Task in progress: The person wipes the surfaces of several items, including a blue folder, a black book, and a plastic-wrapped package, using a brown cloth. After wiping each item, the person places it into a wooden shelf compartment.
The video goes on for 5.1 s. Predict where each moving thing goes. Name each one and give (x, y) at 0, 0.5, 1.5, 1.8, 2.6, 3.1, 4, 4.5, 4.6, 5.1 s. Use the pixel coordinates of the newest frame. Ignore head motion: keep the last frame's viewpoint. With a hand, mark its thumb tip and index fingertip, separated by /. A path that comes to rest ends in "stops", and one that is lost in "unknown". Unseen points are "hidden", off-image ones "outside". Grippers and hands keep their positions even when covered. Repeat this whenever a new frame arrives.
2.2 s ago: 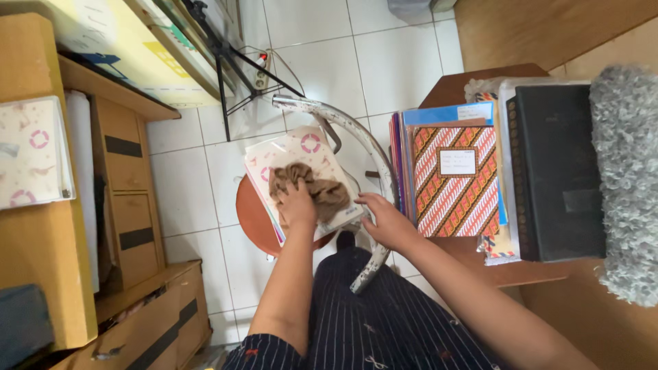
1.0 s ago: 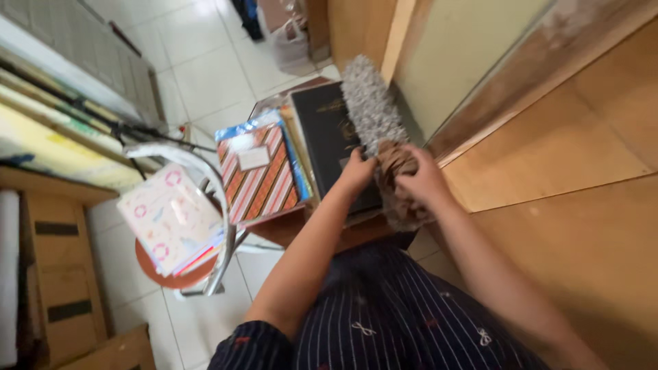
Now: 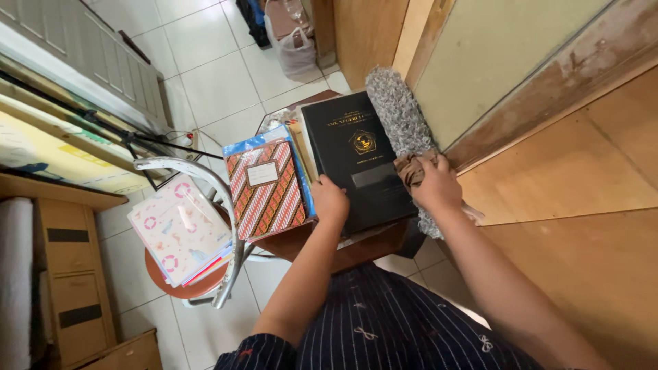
brown cloth: (409, 171) (393, 175) (295, 223) (287, 172) (255, 163) (284, 117) (242, 178) (313, 162) (313, 164) (325, 166)
thin black folder with gold crest: (360, 159) (358, 161) (317, 181) (312, 188) (315, 183) (311, 186) (311, 183) (309, 182) (307, 183) (238, 113)
left hand: (346, 189)/(322, 176) (351, 187)/(333, 188) (280, 214)/(268, 212) (279, 217)/(257, 207) (277, 214)/(258, 205) (274, 216)/(258, 207) (265, 221)/(256, 211) (282, 224)/(269, 228) (281, 222)/(275, 223) (232, 194)/(227, 194)
right hand: (411, 185)/(419, 158) (397, 192)/(401, 163) (313, 240)/(304, 213) (316, 185)/(305, 168) (287, 183)/(285, 171) (303, 130)/(304, 109) (268, 192)/(255, 180) (335, 171)/(329, 151) (333, 172)/(328, 152) (335, 142)/(337, 124)

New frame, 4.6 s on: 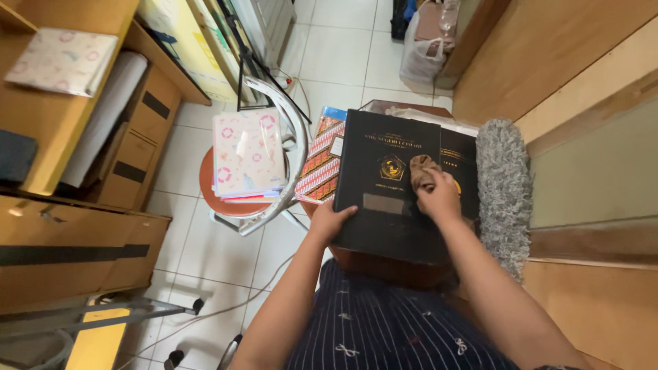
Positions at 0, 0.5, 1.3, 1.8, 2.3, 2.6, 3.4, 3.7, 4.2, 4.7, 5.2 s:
brown cloth: (424, 172) (444, 180) (309, 194) (316, 163) (375, 160) (409, 182) (443, 221) (443, 221) hidden hidden hidden
thin black folder with gold crest: (391, 185) (390, 93) (371, 159) (365, 157) (364, 168) (358, 170) (299, 175) (215, 188) (7, 112) outside outside
left hand: (355, 205)/(345, 202) (350, 157)/(345, 154) (306, 188)/(290, 163) (300, 188)/(293, 171) (309, 167)/(300, 169) (318, 170)/(302, 179) (234, 194)/(237, 210) (156, 224)/(164, 235) (8, 190)/(2, 185) outside outside
right hand: (422, 189)/(428, 169) (449, 164)/(459, 150) (325, 216)/(314, 202) (304, 179)/(298, 166) (383, 187)/(385, 180) (415, 200)/(415, 196) (349, 169)/(348, 163) (250, 190)/(249, 161) (76, 150)/(70, 118) outside outside

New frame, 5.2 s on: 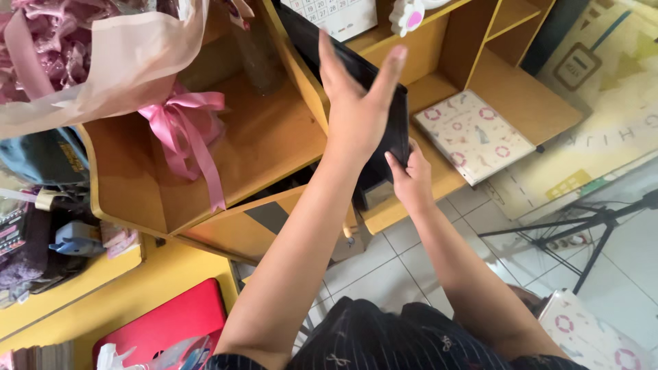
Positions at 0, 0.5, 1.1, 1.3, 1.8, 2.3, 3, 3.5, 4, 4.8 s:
thin black folder with gold crest: (380, 108) (370, 140) (364, 146) (360, 160) (348, 161) (341, 150) (330, 177) hidden hidden hidden
left hand: (396, 63)/(326, 41) (354, 80)/(335, 73) (338, 75)/(325, 75) (356, 117)/(346, 113) (365, 160)/(355, 153) (372, 164)/(364, 150) (386, 219)/(378, 198) (483, 367)/(486, 340) outside outside
right hand: (387, 151)/(394, 136) (395, 192)/(389, 158) (403, 201)/(403, 198) (402, 204)/(405, 190) (370, 213)/(376, 196) (376, 216)/(377, 200) (387, 234)/(386, 211) outside outside outside

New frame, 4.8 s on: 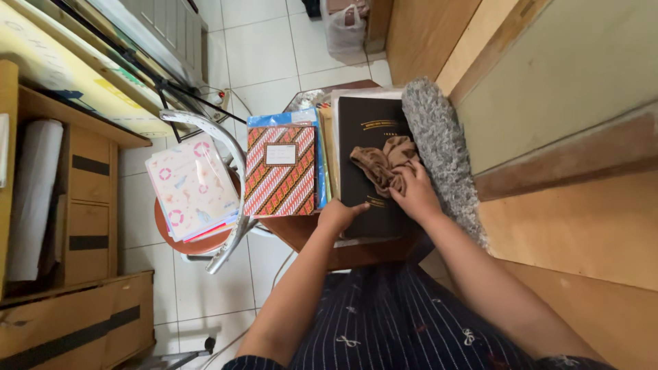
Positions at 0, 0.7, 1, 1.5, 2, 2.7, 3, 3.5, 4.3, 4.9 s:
brown cloth: (386, 162) (376, 163) (385, 144) (314, 159) (257, 162) (261, 139) (245, 223) (233, 201) (233, 128) (262, 115)
thick black book with round gold logo: (378, 166) (385, 168) (390, 164) (323, 164) (304, 176) (308, 175) (311, 174) (312, 170) (297, 182) (296, 181)
left hand: (369, 208)/(346, 213) (371, 197)/(364, 190) (369, 188)/(358, 181) (274, 194)/(273, 184) (245, 210)/(242, 217) (241, 204)/(254, 211) (234, 198)/(249, 209) (233, 189)/(241, 193) (234, 186)/(222, 172) (234, 187)/(218, 174)
right hand: (391, 191)/(398, 171) (380, 187)/(393, 162) (392, 167)/(422, 129) (331, 179)/(339, 142) (275, 184)/(271, 164) (272, 165)/(274, 149) (269, 237)/(257, 225) (253, 223)/(242, 207) (251, 151)/(248, 133) (274, 138)/(275, 118)

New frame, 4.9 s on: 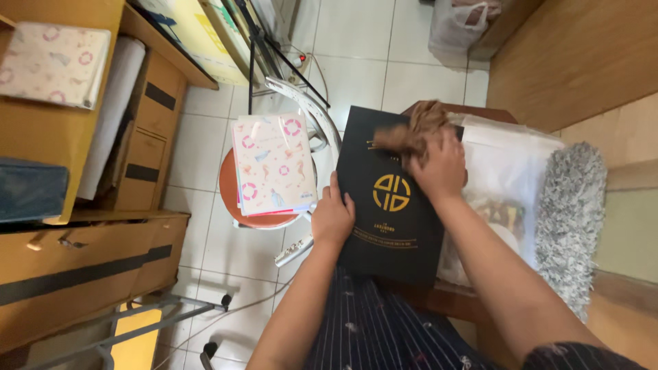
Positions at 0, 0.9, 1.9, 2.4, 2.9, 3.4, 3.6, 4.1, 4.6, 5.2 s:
brown cloth: (419, 132) (458, 199) (450, 216) (409, 155) (375, 200) (341, 182) (299, 234) (329, 233) (240, 212) (395, 220)
thick black book with round gold logo: (393, 193) (403, 205) (397, 206) (408, 219) (355, 221) (325, 227) (328, 224) (329, 224) (349, 223) (360, 229)
left hand: (346, 196)/(331, 173) (346, 195)/(339, 200) (394, 141)/(387, 135) (402, 173)/(390, 147) (340, 177)/(311, 168) (268, 195)/(262, 204) (270, 192)/(263, 205) (285, 196)/(263, 211) (316, 197)/(303, 195) (337, 188)/(305, 195)
right hand: (411, 156)/(423, 133) (450, 206)/(473, 183) (410, 205)/(433, 159) (406, 161)/(415, 124) (368, 206)/(373, 183) (343, 192)/(353, 171) (316, 251)/(317, 228) (340, 250)/(347, 226) (291, 196)/(270, 181) (392, 235)/(403, 209)

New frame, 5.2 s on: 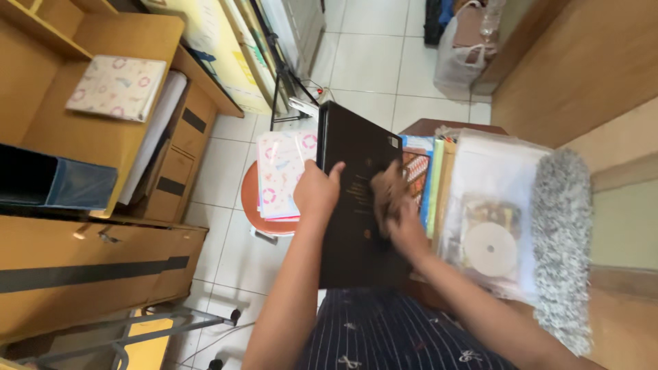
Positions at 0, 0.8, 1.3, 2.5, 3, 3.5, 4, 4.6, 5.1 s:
brown cloth: (390, 193) (504, 215) (504, 215) hidden hidden hidden hidden hidden hidden
thick black book with round gold logo: (360, 200) (370, 198) (364, 205) (49, 227) outside outside outside outside outside
left hand: (342, 164)/(316, 171) (347, 161)/(324, 166) (322, 153)/(305, 166) outside/(54, 196) outside outside outside outside outside
right hand: (390, 220)/(400, 198) (424, 265)/(409, 231) (432, 264)/(412, 246) (37, 251)/(47, 217) outside outside outside outside outside

